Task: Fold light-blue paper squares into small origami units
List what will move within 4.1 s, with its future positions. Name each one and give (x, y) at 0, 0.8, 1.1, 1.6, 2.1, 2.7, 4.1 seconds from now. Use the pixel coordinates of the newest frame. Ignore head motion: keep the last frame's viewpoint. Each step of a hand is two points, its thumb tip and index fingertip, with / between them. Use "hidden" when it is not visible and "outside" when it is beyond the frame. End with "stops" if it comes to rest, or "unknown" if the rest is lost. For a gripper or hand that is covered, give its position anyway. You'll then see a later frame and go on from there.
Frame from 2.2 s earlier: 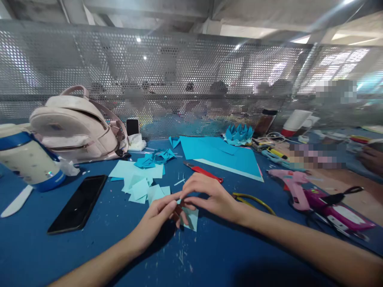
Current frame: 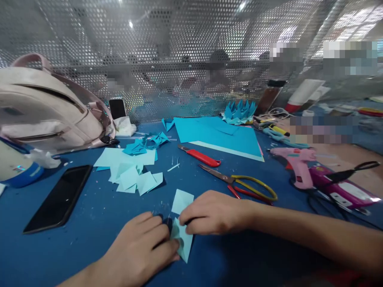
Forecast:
light-blue folded paper piece: (183, 239) (180, 232) (180, 231) (179, 233) (177, 233) (176, 237) (175, 237)
left hand: (182, 246)/(177, 245) (175, 239)/(178, 240) (172, 234)/(176, 239) (175, 254)/(184, 248) (173, 252)/(182, 247) (172, 261)/(184, 258) (179, 260)/(186, 249)
right hand: (191, 229)/(188, 231) (191, 239)/(189, 233) (191, 240)/(189, 235) (181, 235)/(182, 229) (173, 237)/(179, 225) (171, 241)/(177, 223) (172, 239)/(176, 221)

